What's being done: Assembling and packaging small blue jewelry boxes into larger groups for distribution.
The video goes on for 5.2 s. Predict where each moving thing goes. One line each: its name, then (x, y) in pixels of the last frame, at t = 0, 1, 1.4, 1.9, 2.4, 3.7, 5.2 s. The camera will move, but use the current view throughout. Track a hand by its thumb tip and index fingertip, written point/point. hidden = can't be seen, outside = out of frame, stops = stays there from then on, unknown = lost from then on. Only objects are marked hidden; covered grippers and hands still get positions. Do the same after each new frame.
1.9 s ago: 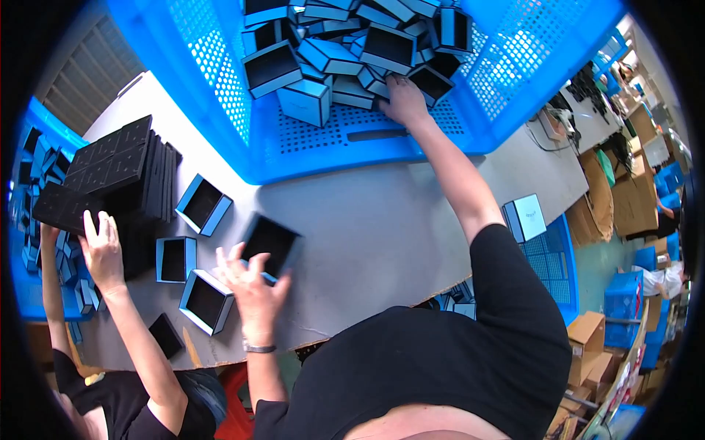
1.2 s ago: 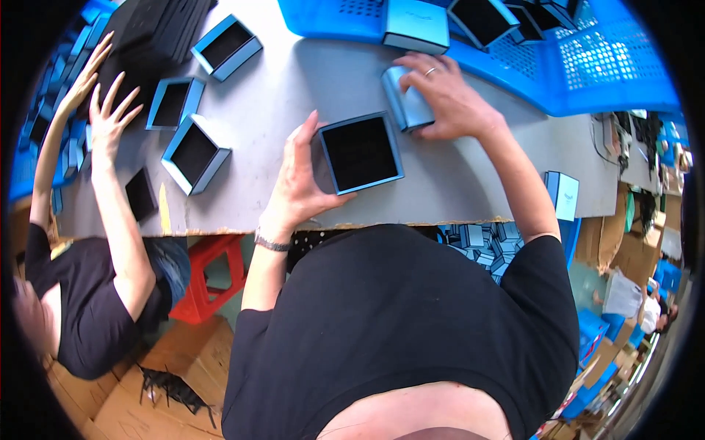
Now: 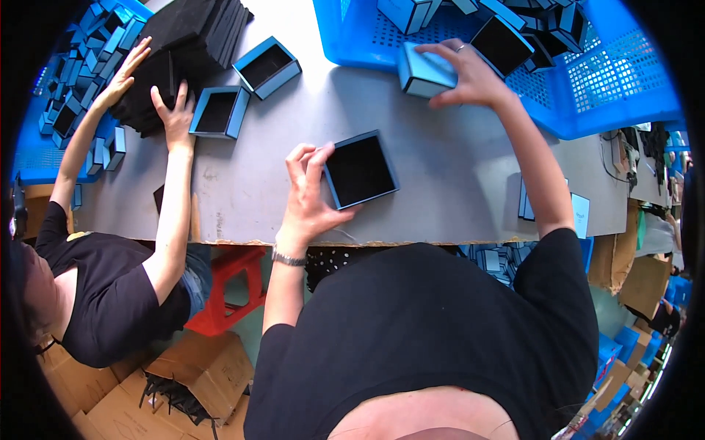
light blue box lid: (427, 69) (393, 174) (516, 146) (540, 151) stops
blue box base with black insert: (219, 112) (219, 112) (219, 112) (325, 149) (372, 159) hidden hidden
light blue box lid: (405, 11) (405, 11) (405, 11) (428, 131) (409, 110) (500, 131) (500, 131)
blue box base with black insert: (267, 67) (267, 67) (267, 67) (267, 67) (267, 67) (324, 122) hidden
light blue box lid: hidden hidden hidden hidden hidden (407, 139) (353, 147)
left hand: (353, 205)/(331, 144) (386, 208)/(376, 136) (268, 136)/(223, 118) (316, 191)/(311, 146) (352, 194)/(321, 119) (323, 176)/(304, 147) (360, 187)/(336, 118)
right hand: (433, 102)/(419, 49) (403, 203)/(377, 171) (506, 129)/(523, 112) (445, 162)/(449, 126) (416, 149)/(406, 90) (419, 128)/(424, 92) (355, 188)/(323, 148)

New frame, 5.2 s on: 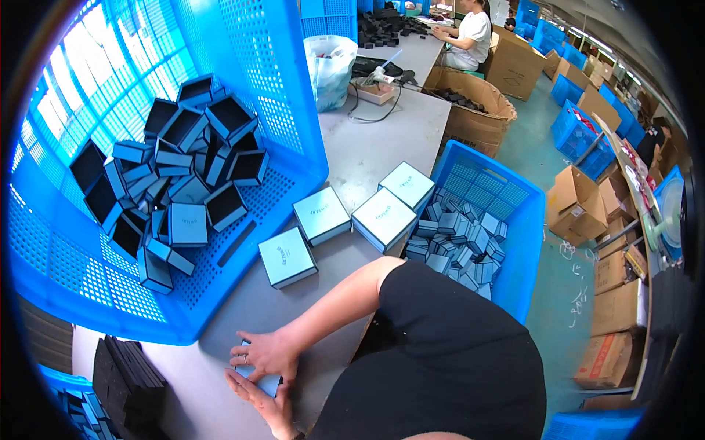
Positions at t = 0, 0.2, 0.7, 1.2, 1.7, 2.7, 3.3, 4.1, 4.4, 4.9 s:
light blue box lid: (383, 218) (383, 218) (383, 218) (383, 218) (446, 195) hidden hidden hidden hidden hidden
light blue box lid: (322, 214) (322, 214) (322, 214) (322, 214) (404, 185) hidden hidden hidden hidden hidden
light blue box lid: (257, 370) (265, 371) (273, 342) (286, 302) (394, 241) hidden hidden hidden hidden hidden
blue box base with black insert: hidden hidden outside outside outside outside (240, 396) hidden hidden hidden
light blue box lid: (188, 224) (188, 224) (188, 224) (188, 224) (188, 224) (216, 230) (292, 308) (267, 375) (389, 174) (389, 174)
left hand: (289, 380)/(229, 370) (252, 378)/(216, 367) (276, 334)/(236, 317) (300, 282)/(268, 254) (453, 235)/(429, 202) outside (279, 408)/(231, 393) (301, 388)/(227, 378) outside outside
right hand: (288, 383)/(248, 387) (259, 380)/(225, 363) (297, 241)/(290, 210) (352, 183)/(351, 153) (485, 172)/(482, 167) (227, 254)/(196, 219) (312, 322)/(264, 320) (293, 371)/(256, 384) (300, 251)/(280, 224) (252, 232)/(252, 241)

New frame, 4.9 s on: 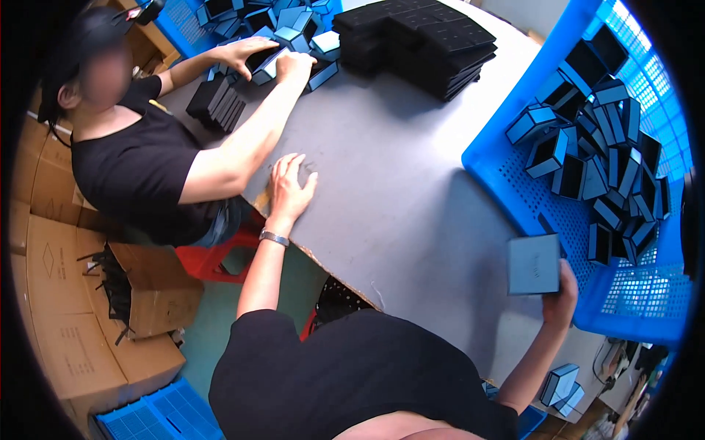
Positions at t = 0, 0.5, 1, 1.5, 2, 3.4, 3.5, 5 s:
blue box base with black insert: (264, 62) (264, 62) (437, 176) (434, 229) hidden hidden hidden hidden
light blue box lid: (533, 265) (443, 282) (484, 246) (467, 228) (569, 342) stops
blue box base with black insert: hidden hidden (284, 96) (284, 96) (359, 146) hidden hidden hidden
light blue box lid: hidden hidden hidden hidden hidden (569, 176) (572, 179) (520, 299)
left hand: (312, 176)/(300, 156) (357, 184)/(339, 152) (410, 196)/(426, 166) (439, 249)/(439, 193) (357, 172)/(350, 128) (346, 180)/(326, 138) (350, 172)/(329, 127) (337, 139)/(306, 104)
right hand: (565, 265)/(556, 260) (429, 304)/(453, 257) (476, 266)/(502, 218) (449, 250)/(455, 202) (536, 205)/(562, 193) (537, 223)/(552, 217) (544, 205)/(561, 200) (497, 223)/(514, 190)

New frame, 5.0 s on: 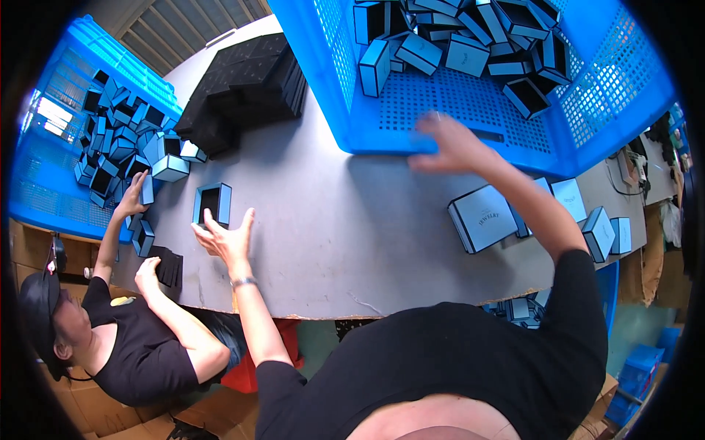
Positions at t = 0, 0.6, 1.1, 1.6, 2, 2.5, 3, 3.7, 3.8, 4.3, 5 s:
blue box base with black insert: (213, 205) (363, 218) (367, 243) hidden hidden hidden hidden hidden hidden hidden hidden
light blue box lid: (424, 137) (386, 186) (383, 227) (457, 261) stops
blue box base with black insert: hidden (184, 222) (184, 222) (184, 222) (184, 222) (303, 187) (344, 234) hidden hidden hidden hidden
light blue box lid: (527, 97) (527, 97) (527, 97) (525, 102) (365, 180) (367, 196) (344, 204) (354, 206) (376, 194) (454, 197) (454, 197)
blue box base with black insert: hidden hidden hidden hidden hidden (193, 200) (193, 200) (193, 200) (193, 200) (268, 178) (289, 151)
light blue box lid: hidden hidden hidden hidden hidden hidden hidden hidden hidden (430, 54) (387, 173)
left hand: (253, 214)/(210, 209) (362, 241)/(353, 215) (390, 254)/(352, 213) (256, 225)/(218, 220) (264, 217)/(219, 204) (300, 216)/(290, 158) (356, 241)/(312, 177) (366, 250)/(330, 184) (342, 240)/(306, 188) (281, 204)/(245, 186) (308, 186)/(267, 163)
right hand: (417, 168)/(410, 129) (403, 210)/(370, 147) (391, 248)/(362, 209) (513, 117)/(518, 107) (389, 166)/(389, 161) (388, 219)/(353, 172) (359, 225)/(333, 180) (365, 228)/(337, 185) (387, 219)/(365, 175) (429, 70)/(434, 41) (406, 208)/(375, 172)

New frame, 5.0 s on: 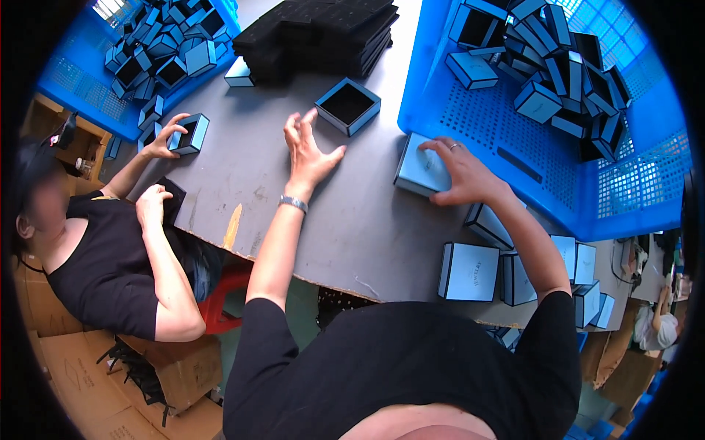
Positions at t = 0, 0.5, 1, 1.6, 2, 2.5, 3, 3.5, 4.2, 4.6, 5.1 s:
blue box base with black insert: (348, 106) (348, 106) (366, 130) (369, 185) (379, 199) hidden hidden hidden hidden hidden hidden
light blue box lid: (424, 165) (420, 165) (417, 171) (391, 160) (387, 165) (382, 177) (499, 204) stops
blue box base with black insert: (189, 133) (189, 133) (189, 133) (189, 133) (189, 133) (189, 133) (242, 125) (326, 182) hidden hidden hidden
light blue box lid: (471, 69) (471, 69) (471, 69) (471, 69) (471, 69) (471, 69) (471, 69) (455, 115) (376, 199) (423, 214) (423, 214)
blue box base with black insert: hidden hidden hidden (199, 140) (199, 140) (199, 140) (199, 140) (199, 140) (199, 140) (199, 140) (225, 151)
light blue box lid: (538, 102) (538, 102) (538, 102) (538, 102) (538, 102) (538, 102) (538, 102) (538, 102) (538, 102) (538, 102) (460, 146)
left hand: (343, 148)/(313, 110) (353, 144)/(314, 96) (348, 175)/(325, 114) (365, 203)/(340, 136) (378, 213)/(352, 136) (370, 230)/(350, 150) (249, 153)/(237, 136) (339, 233)/(338, 211) (379, 233)/(350, 170) (280, 189)/(254, 160) (244, 174)/(233, 157)
right hand: (434, 204)/(418, 159) (434, 205)/(411, 149) (437, 209)/(408, 154) (415, 191)/(383, 138) (406, 195)/(379, 143) (397, 209)/(363, 173) (492, 198)/(483, 162) (460, 138)/(454, 100) (378, 232)/(357, 184) (486, 129)/(477, 112) (477, 131)/(472, 103)

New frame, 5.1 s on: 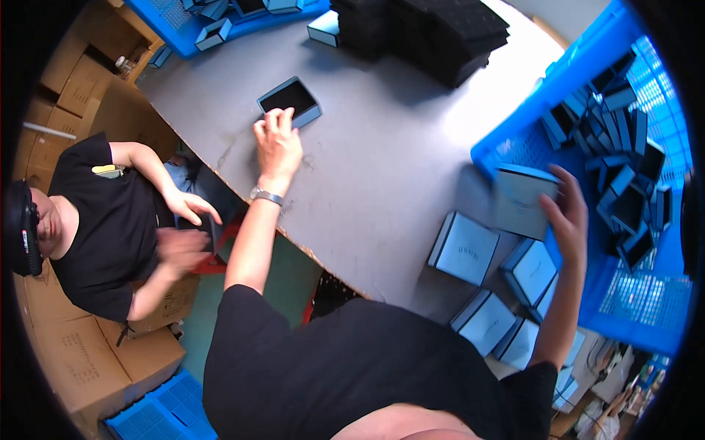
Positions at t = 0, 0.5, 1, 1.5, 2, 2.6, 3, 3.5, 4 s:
blue box base with black insert: (290, 103) (326, 171) (356, 211) hidden hidden hidden hidden hidden hidden
light blue box lid: (523, 201) (407, 175) (373, 172) (469, 241) stops
blue box base with black insert: hidden hidden (273, 112) (273, 112) (273, 112) (374, 150) (382, 218) hidden hidden
light blue box lid: hidden hidden (568, 167) (568, 167) (546, 174) (434, 148) (401, 160) (380, 210) (381, 207)
left hand: (294, 131)/(290, 110) (344, 188)/(315, 149) (383, 216)/(322, 153) (411, 246)/(415, 202) (360, 189)/(352, 167) (377, 185)/(359, 125) (362, 236)/(347, 150) (367, 239)/(367, 164) (362, 235)/(359, 158)
right hand: (542, 194)/(548, 164) (407, 196)/(408, 142) (366, 198)/(354, 153) (469, 207)/(473, 179) (559, 175)/(564, 171) (428, 177)/(436, 137) (409, 201)/(398, 146) (390, 243)/(367, 196) (395, 238)/(366, 200)

